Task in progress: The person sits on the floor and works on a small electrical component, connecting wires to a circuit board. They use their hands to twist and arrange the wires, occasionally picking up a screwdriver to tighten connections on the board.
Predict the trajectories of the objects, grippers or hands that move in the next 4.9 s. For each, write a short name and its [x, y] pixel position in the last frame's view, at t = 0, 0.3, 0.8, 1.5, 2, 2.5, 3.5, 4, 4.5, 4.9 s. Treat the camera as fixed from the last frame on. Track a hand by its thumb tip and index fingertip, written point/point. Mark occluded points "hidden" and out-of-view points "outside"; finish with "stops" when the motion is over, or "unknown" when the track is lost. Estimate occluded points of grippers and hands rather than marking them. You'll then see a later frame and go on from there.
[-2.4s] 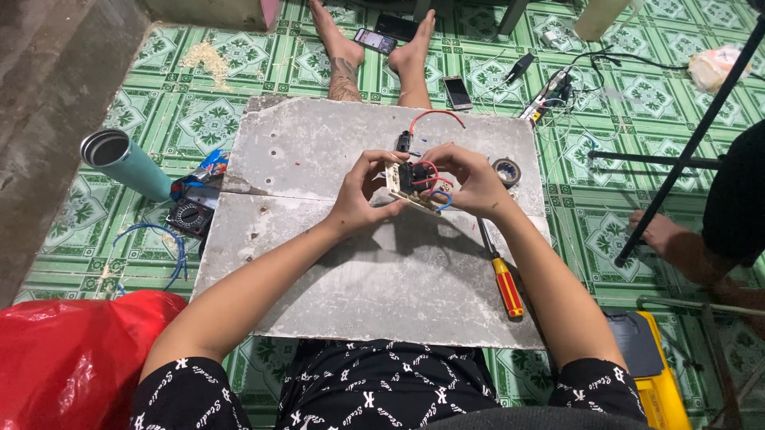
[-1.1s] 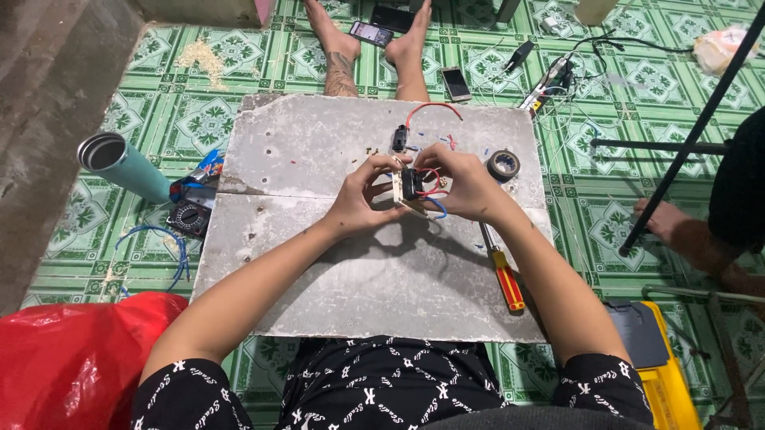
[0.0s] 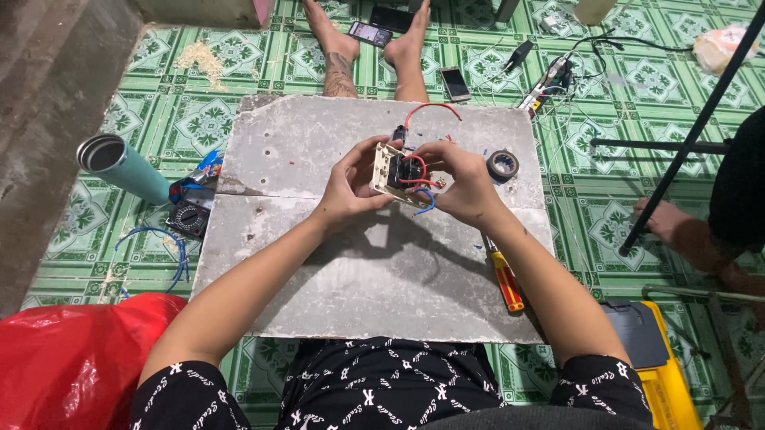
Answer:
cream switch plate with black modules and red and blue wires: [398, 174] [397, 175] [397, 175] [392, 175] [389, 187] [370, 174] [360, 172] [368, 177] [382, 184] [382, 182]
left hand: [395, 203]/[389, 137] [394, 202]/[389, 138] [396, 204]/[389, 141] [401, 199]/[384, 135] [407, 185]/[384, 145] [359, 146]/[363, 129] [328, 148]/[364, 131] [338, 156]/[368, 130] [364, 176]/[379, 134] [365, 175]/[374, 132]
right hand: [405, 197]/[413, 154] [404, 194]/[412, 156] [403, 194]/[412, 162] [400, 192]/[409, 163] [400, 202]/[391, 159] [413, 181]/[400, 155] [425, 165]/[412, 150] [413, 179]/[399, 146] [404, 187]/[400, 162] [397, 201]/[398, 165]

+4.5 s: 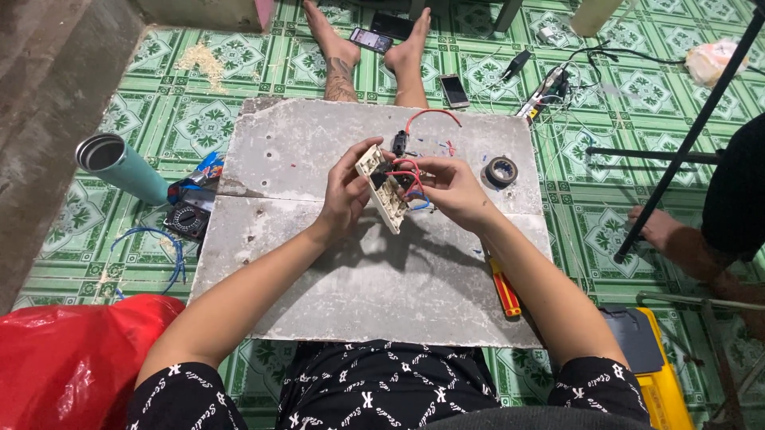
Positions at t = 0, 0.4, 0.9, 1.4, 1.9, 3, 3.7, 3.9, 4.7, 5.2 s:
cream switch plate with black modules and red and blue wires: [385, 188] [384, 185] [388, 188] [391, 189] [396, 184] [390, 226] [393, 224] [393, 224] [397, 223] [400, 216]
left hand: [367, 178]/[382, 138] [369, 177]/[377, 136] [379, 192]/[382, 141] [390, 198]/[389, 145] [393, 197]/[388, 144] [354, 147]/[371, 141] [379, 166]/[387, 167] [394, 197]/[405, 176] [401, 243]/[425, 199] [403, 232]/[422, 189]
right hand: [406, 190]/[402, 166] [399, 204]/[400, 169] [397, 211]/[397, 180] [399, 209]/[408, 172] [400, 204]/[410, 167] [397, 240]/[392, 214] [430, 193]/[414, 181] [438, 171]/[430, 162] [434, 215]/[431, 209] [435, 186]/[435, 185]

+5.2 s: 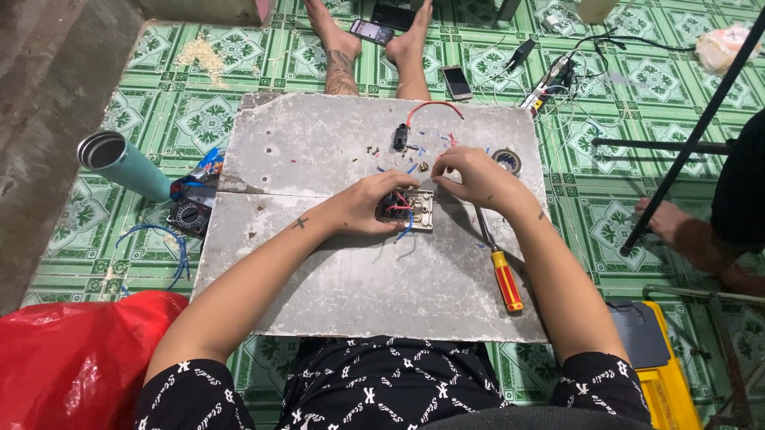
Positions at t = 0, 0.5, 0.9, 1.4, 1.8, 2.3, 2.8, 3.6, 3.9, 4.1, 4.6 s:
left hand: [404, 228]/[423, 185] [401, 221]/[416, 185] [401, 219]/[418, 182] [402, 222]/[416, 182] [403, 222]/[416, 178] [399, 223]/[413, 181] [402, 222]/[408, 192] stops
right hand: [436, 181]/[436, 180] [418, 193]/[413, 189] [425, 185]/[418, 182] [413, 194]/[411, 191] [413, 195]/[409, 195] [416, 197]/[413, 196] [419, 200]/[412, 197] [422, 195]/[418, 190] [419, 198]/[411, 195] stops

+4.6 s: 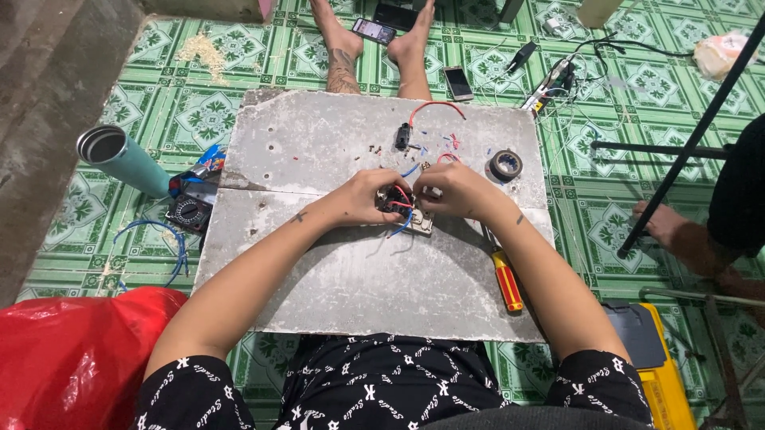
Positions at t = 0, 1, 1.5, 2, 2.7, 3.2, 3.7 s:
left hand: [400, 219]/[408, 193] [400, 219]/[408, 193] [402, 219]/[409, 193] [401, 218]/[410, 188] [195, 137]/[199, 117] [214, 205]/[191, 169] [222, 199]/[216, 186]

